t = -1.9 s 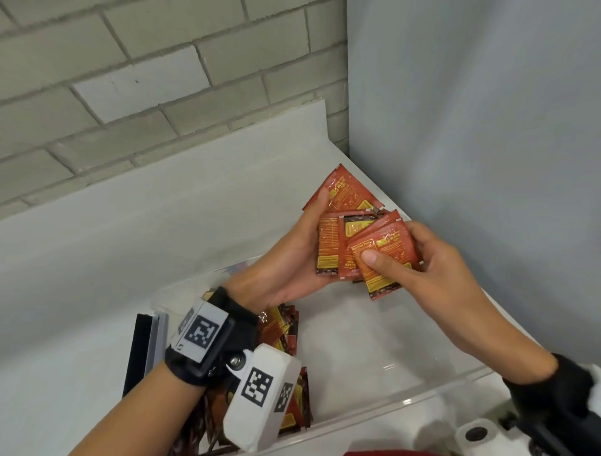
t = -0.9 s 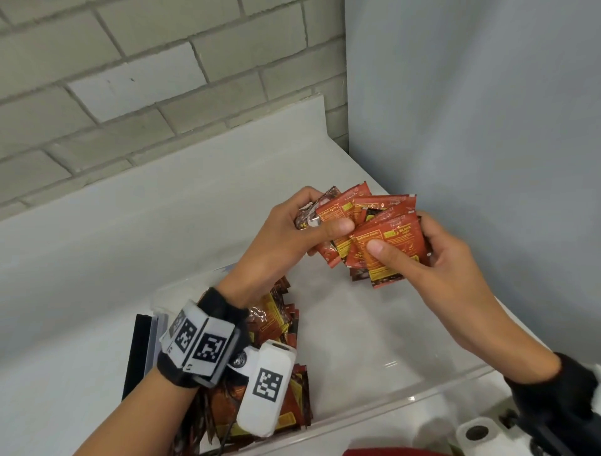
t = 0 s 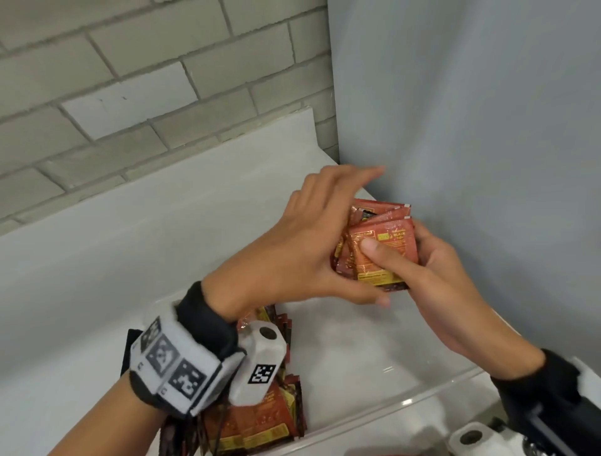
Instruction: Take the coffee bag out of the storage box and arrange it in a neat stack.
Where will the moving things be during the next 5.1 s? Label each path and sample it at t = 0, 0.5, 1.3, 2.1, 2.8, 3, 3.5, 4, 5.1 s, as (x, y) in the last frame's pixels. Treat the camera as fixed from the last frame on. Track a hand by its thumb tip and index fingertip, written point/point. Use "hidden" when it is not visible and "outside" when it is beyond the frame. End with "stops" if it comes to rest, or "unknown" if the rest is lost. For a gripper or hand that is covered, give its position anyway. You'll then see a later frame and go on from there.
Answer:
bunch of red coffee sachets: (377, 246) (373, 251) (382, 261) (388, 275) (407, 261) (406, 263) (426, 252) (431, 248) (442, 240)
red coffee sachet: hidden hidden hidden hidden (364, 244) (364, 251) (364, 255) (359, 239) (364, 270)
left hand: (394, 300)/(381, 166) (377, 288)/(381, 214) (387, 303)/(404, 236) (398, 330)/(410, 210) (357, 243)/(357, 226) (346, 242)/(355, 237) (351, 233)/(369, 221) (335, 239)/(348, 218) (353, 267)/(368, 268)
right hand: (370, 246)/(364, 220) (367, 258)/(370, 247) (347, 279)/(366, 222) (372, 283)/(360, 263) (418, 220)/(365, 231) (396, 227)/(357, 232) (391, 247)/(380, 212) (398, 239)/(391, 201) (443, 208)/(428, 188)

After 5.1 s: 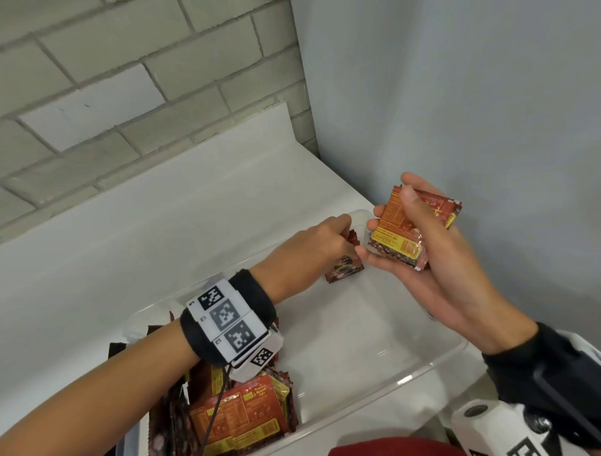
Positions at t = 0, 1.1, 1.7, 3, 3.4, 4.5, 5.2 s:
bunch of red coffee sachets: (411, 226) (398, 239) (377, 256) (400, 236) (414, 228) (398, 228) (408, 227)
red coffee sachet: (344, 261) (332, 268) (332, 268) (332, 268) (332, 268) hidden hidden
red coffee sachet: hidden (359, 229) (329, 256) (337, 237) (327, 235) (345, 269) (338, 272)
left hand: (333, 260)/(348, 259) (334, 226)/(345, 209) (327, 237)/(329, 231) (328, 233)/(333, 206) (312, 237)/(328, 212) (343, 259)/(364, 239) (350, 244)/(347, 211)
right hand: (408, 195)/(396, 176) (365, 232)/(351, 199) (355, 239)/(334, 225) (367, 234)/(368, 193) (384, 213)/(390, 181) (404, 192)/(378, 187) (376, 219)/(371, 189)

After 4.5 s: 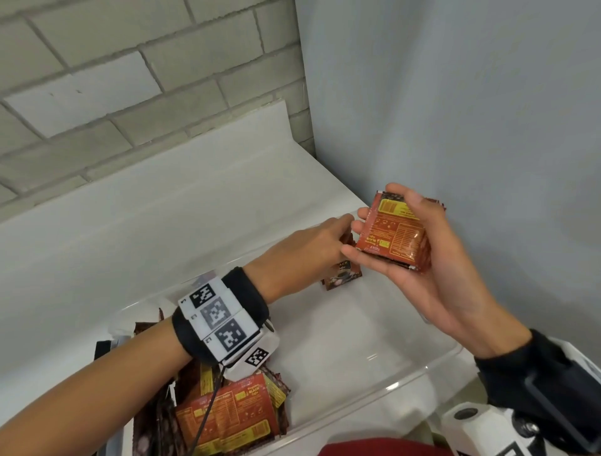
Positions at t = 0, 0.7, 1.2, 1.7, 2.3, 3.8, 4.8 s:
bunch of red coffee sachets: (398, 230) (408, 230) (401, 234) (402, 233) (427, 222) (414, 234) (417, 232)
red coffee sachet: hidden (356, 234) (349, 237) (348, 240) (337, 249) (340, 267) (340, 267)
left hand: (338, 260)/(360, 240) (350, 244)/(347, 211) (336, 251)/(350, 237) (322, 236)/(330, 219) (327, 240)/(352, 234) (353, 208)/(363, 187) (329, 180)/(354, 175)
right hand: (406, 195)/(379, 189) (377, 220)/(372, 191) (373, 220)/(364, 198) (368, 232)/(368, 194) (397, 207)/(414, 177) (373, 232)/(363, 189) (377, 225)/(378, 185)

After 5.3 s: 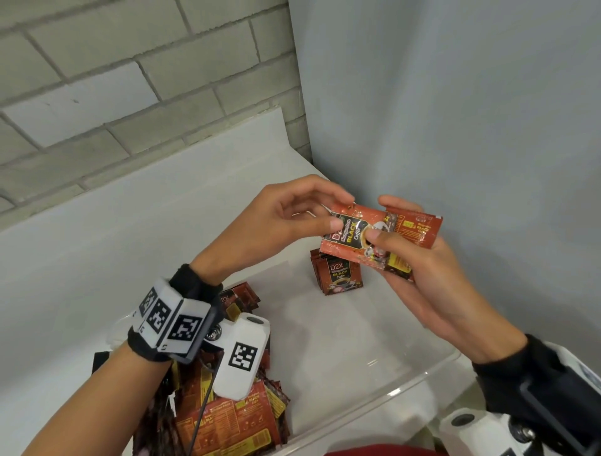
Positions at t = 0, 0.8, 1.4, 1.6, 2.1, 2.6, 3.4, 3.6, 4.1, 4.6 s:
bunch of red coffee sachets: (411, 239) (409, 238) (418, 236) (417, 237) (418, 238) (405, 240) (384, 252) (389, 258) (410, 244) (422, 236)
red coffee sachet: (357, 235) (357, 232) (339, 270) (341, 274) (346, 280) (345, 281) (341, 282) (341, 282) (341, 282) hidden
red coffee sachet: hidden hidden hidden hidden hidden hidden (355, 230) (350, 252) (355, 237) (345, 278)
left hand: (340, 223)/(351, 202) (337, 228)/(349, 209) (333, 265)/(355, 259) (339, 270)/(361, 265) (334, 272)/(355, 277) (349, 271)/(366, 268) (342, 226)/(336, 213) (335, 232)/(342, 228) (347, 214)/(347, 183) (341, 282)/(361, 270)
right hand: (370, 232)/(374, 192) (368, 231)/(374, 192) (386, 215)/(394, 188) (388, 217)/(394, 188) (392, 215)/(396, 188) (407, 213)/(388, 195) (415, 202)/(353, 213) (371, 224)/(339, 222) (374, 235)/(374, 200) (394, 211)/(396, 188)

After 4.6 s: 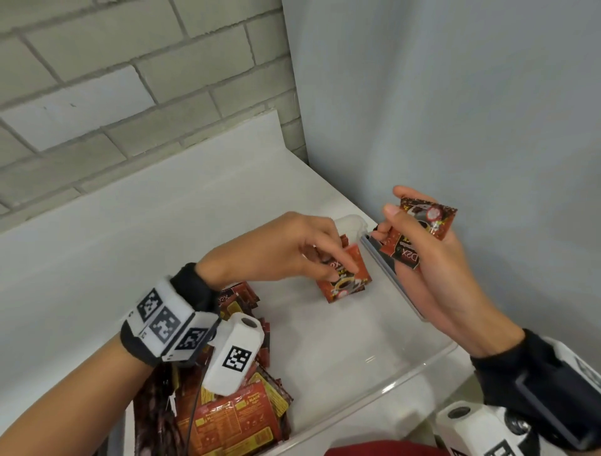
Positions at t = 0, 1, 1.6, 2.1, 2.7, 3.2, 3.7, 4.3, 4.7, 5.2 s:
bunch of red coffee sachets: (418, 230) (409, 234) (391, 220) (358, 202) (349, 289) (376, 341) (376, 341) (362, 301) (341, 278) (335, 280)
red coffee sachet: (344, 273) (346, 274) (348, 316) (348, 316) (348, 316) (348, 316) (351, 312) (343, 277) hidden hidden
left hand: (340, 277)/(359, 266) (337, 276)/(359, 277) (338, 212)/(340, 216) (322, 219)/(325, 221) (325, 347)/(355, 342) (316, 358)/(352, 326) (344, 331)/(349, 296) (335, 254)/(318, 263) (325, 291)/(319, 308) (310, 291)/(310, 293)
right hand: (390, 206)/(391, 184) (403, 207)/(388, 197) (389, 206)/(374, 200) (375, 228)/(366, 213) (365, 277)/(364, 276) (385, 351)/(382, 341) (390, 347)/(391, 340) (372, 288)/(384, 296) (355, 261)/(356, 264) (362, 294)/(333, 287)

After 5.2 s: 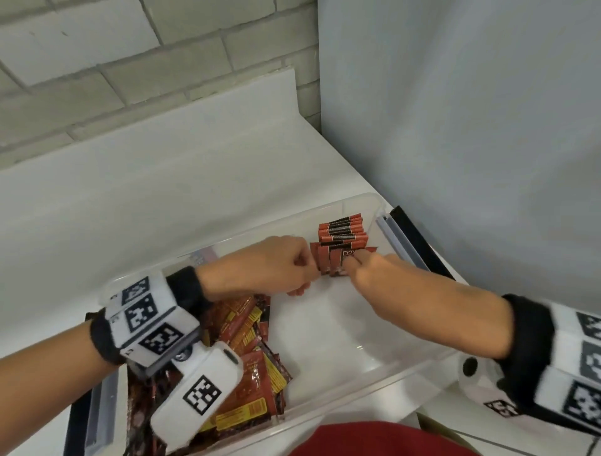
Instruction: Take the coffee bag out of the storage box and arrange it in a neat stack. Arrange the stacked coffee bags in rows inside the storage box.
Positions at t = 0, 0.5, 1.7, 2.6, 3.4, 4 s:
bunch of red coffee sachets: (346, 260) (352, 249) (353, 261) stops
left hand: (317, 270)/(316, 271) (332, 283)/(360, 260) (328, 233)/(365, 215) (331, 263)/(364, 223) (193, 325)/(228, 294) (168, 416)/(199, 393)
right hand: (371, 277)/(341, 267) (368, 276)/(334, 258) (370, 278)/(337, 255) (369, 277)/(338, 256) (292, 326)/(287, 310) (238, 389)/(248, 358)

